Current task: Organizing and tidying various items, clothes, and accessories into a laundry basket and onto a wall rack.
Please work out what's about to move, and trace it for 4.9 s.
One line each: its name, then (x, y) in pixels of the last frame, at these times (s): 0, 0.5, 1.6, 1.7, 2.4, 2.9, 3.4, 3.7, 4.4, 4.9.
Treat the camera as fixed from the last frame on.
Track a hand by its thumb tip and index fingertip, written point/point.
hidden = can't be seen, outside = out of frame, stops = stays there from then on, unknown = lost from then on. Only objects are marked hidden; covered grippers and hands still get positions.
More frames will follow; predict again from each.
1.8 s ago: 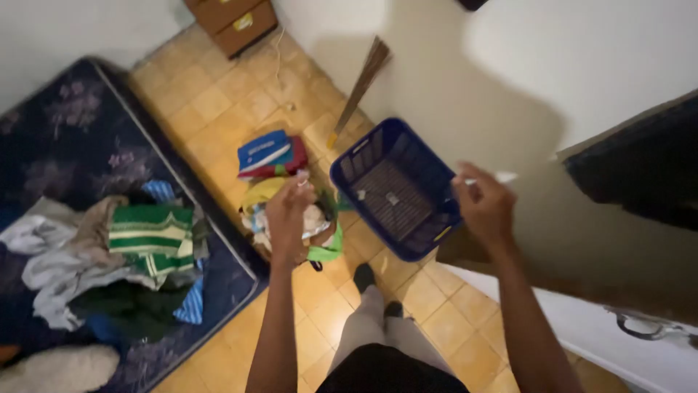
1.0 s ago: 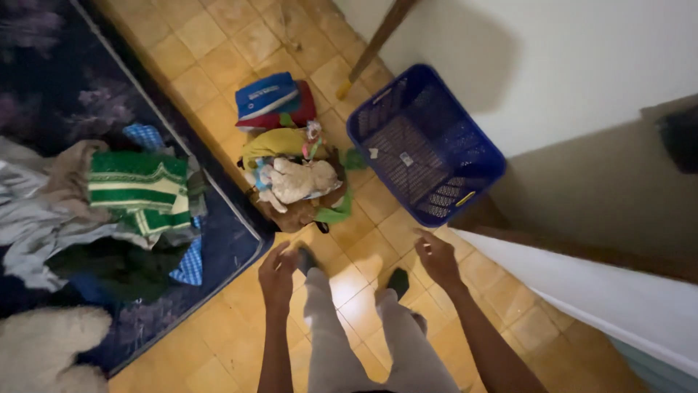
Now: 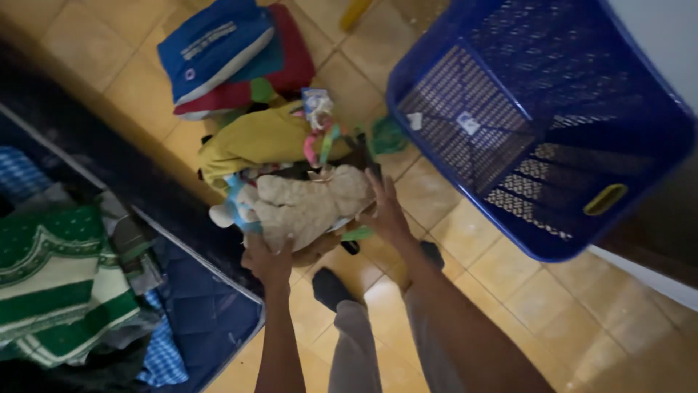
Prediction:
cream plush toy: (309, 205) (329, 233) (505, 150) (489, 139) (374, 218) stops
yellow banana plush: (256, 140) (256, 140) (256, 140) (256, 140) (243, 124) (216, 82) outside (384, 139) (281, 171) (281, 171)
pink multicolored toy: (320, 142) (320, 142) (320, 142) (320, 142) (237, 92) hidden hidden hidden (285, 188) (414, 135)
left hand: (291, 237)/(261, 226) (312, 295)/(279, 265) (327, 234)/(312, 210) (324, 232)/(313, 204) (318, 224)/(307, 209) (302, 223)/(297, 207) (321, 271)/(312, 256) (326, 285)/(316, 265) (314, 280)/(311, 271) (291, 284)/(292, 273)
right hand: (359, 217)/(371, 171) (363, 218)/(398, 186) (492, 180)/(507, 168) (483, 165)/(493, 150) (273, 125)/(255, 104) (347, 55)/(327, 14) outside (457, 150)/(470, 135) (394, 137)/(391, 132) (513, 89)/(515, 73)

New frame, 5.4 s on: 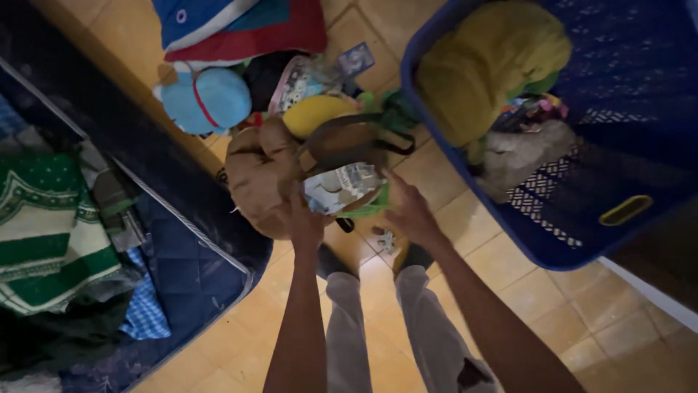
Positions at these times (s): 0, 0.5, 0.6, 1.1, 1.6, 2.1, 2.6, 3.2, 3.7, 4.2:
silver plastic packet: (341, 187) (375, 194) (394, 202) (369, 208) (371, 208) (553, 145) (574, 199) stops
black strap: (358, 131) (358, 131) (358, 131) (358, 131) (358, 131) (358, 131) (399, 254) (392, 288) (406, 326) (374, 366)
left hand: (320, 210)/(298, 182) (327, 191)/(332, 189) (343, 199)/(344, 183) (382, 223)/(352, 171) (390, 221)/(353, 161) (309, 190)/(304, 175) (382, 308)/(377, 302) (348, 337)/(349, 337) (403, 315)/(389, 287) (346, 330)/(337, 320)
right hand: (390, 209)/(391, 172) (400, 202)/(390, 192) (403, 211)/(394, 203) (382, 206)/(378, 195) (396, 219)/(392, 190) (549, 185)/(554, 178) (421, 228)/(402, 228) (392, 343)/(388, 305) (407, 372)/(407, 338) (396, 369)/(388, 347)

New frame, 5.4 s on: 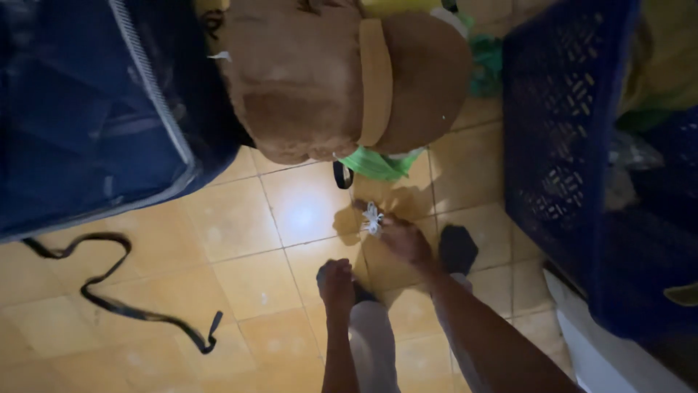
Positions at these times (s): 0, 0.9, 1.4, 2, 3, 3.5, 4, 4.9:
tangled white cord: (372, 218) (473, 262) (678, 306) outside (595, 359) (598, 335) (619, 311) outside
small brown scrap: (360, 205) (471, 236) (468, 257) (465, 283) (211, 379) outside stops
brown plush toy: (338, 82) (338, 82) (338, 82) (338, 82) (338, 82) (368, 141) (359, 146) outside
left hand: (344, 265)/(347, 262) (471, 255)/(464, 246) (612, 329)/(606, 316) (521, 318)/(509, 308) outside (391, 220)/(372, 197) (381, 204)/(360, 193) outside
right hand: (378, 233)/(382, 224) (473, 273)/(458, 264) (685, 301)/(656, 279) (694, 391)/(687, 374) (583, 374)/(583, 364) (580, 358)/(589, 343) (606, 340)/(614, 317) outside

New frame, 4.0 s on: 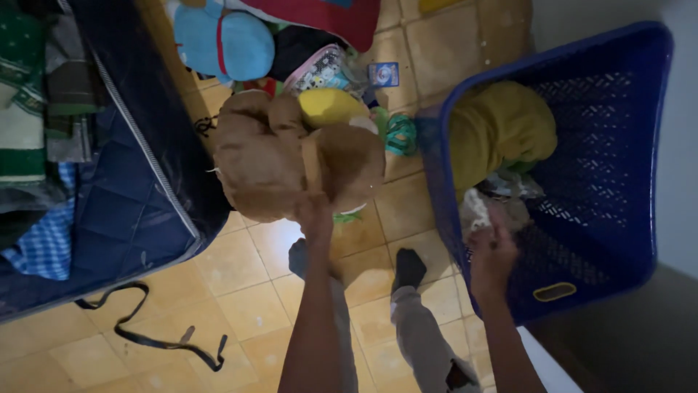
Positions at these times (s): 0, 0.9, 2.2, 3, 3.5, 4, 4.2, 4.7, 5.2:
tangled white cord: (477, 211) outside (370, 187) (660, 227) (414, 254) (408, 235) (401, 244) (387, 364) outside
brown plush toy: (297, 160) (628, 237) (542, 304) stops
yellow neck pillow: (333, 108) (333, 108) (325, 168) (588, 185) (532, 250) stops
green cartoon blanket: (349, 215) (349, 215) (349, 215) (349, 215) (333, 197) (322, 234) (341, 281) outside outside
left hand: (319, 199)/(304, 197) outside (317, 194)/(307, 199) (363, 260)/(362, 257) (339, 241)/(324, 230) (349, 294)/(347, 273) (389, 354)/(380, 331) outside outside
right hand: (481, 231)/(487, 214) outside/(672, 293) (371, 201)/(367, 194) (642, 233)/(620, 223) (429, 267)/(425, 249) (411, 252)/(393, 253) (414, 264)/(400, 266) outside/(397, 380) outside

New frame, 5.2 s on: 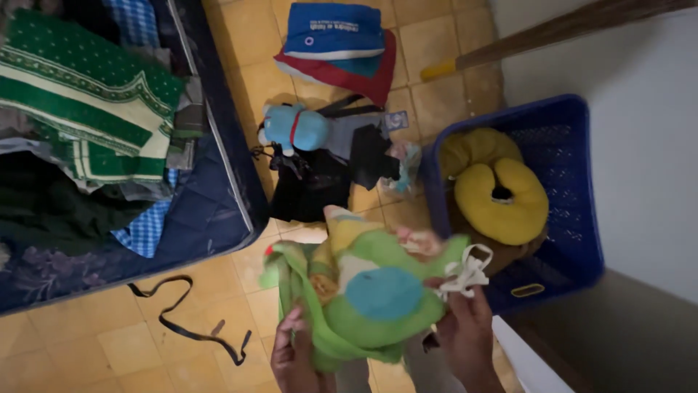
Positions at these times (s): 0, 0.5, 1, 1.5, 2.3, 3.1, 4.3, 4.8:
tangled white cord: (466, 272) (404, 369) (555, 226) hidden hidden outside (684, 306) (481, 273)
green cartoon blanket: (360, 289) hidden (541, 352) (484, 379) hidden outside (589, 248) (527, 219)
left hand: (302, 322)/(301, 311) (329, 330)/(331, 315) (318, 345)/(312, 328) (112, 372)/(115, 347) outside (521, 366)/(514, 360) (489, 339)/(487, 334) (427, 305)/(424, 300)
right hand: (453, 296)/(448, 277) (374, 354)/(367, 331) (453, 229)/(458, 212) (651, 100)/(647, 72) outside outside (588, 301)/(583, 305) (457, 294)/(454, 287)

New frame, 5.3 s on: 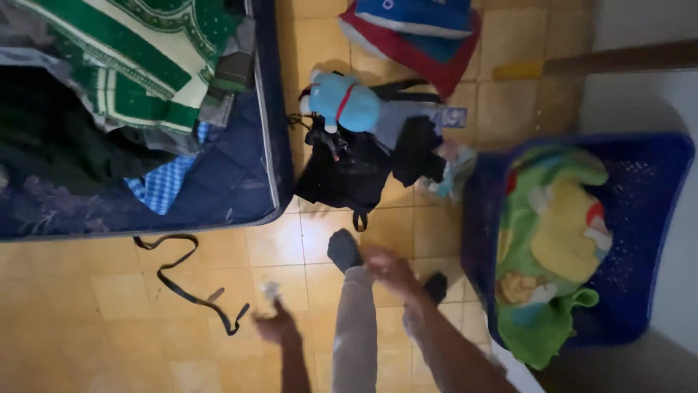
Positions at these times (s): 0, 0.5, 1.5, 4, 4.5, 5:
tangled white cord: (269, 290) (280, 229) (280, 229) hidden hidden hidden
green cartoon blanket: (551, 246) (551, 246) (551, 246) hidden hidden (507, 307)
blue printed cushion: (414, 13) (414, 13) (481, 44) outside (633, 208) outside
red and cream cushion: (420, 52) (420, 52) (415, 128) (525, 207) (478, 173) (488, 185)
left hand: (276, 302)/(260, 315) (348, 216)/(349, 218) (358, 214)/(357, 210) unknown
right hand: (366, 268)/(371, 248) (410, 105)/(421, 73) (411, 179)/(412, 155) (537, 255)/(542, 263) (473, 181)/(470, 194) (497, 268)/(495, 283)

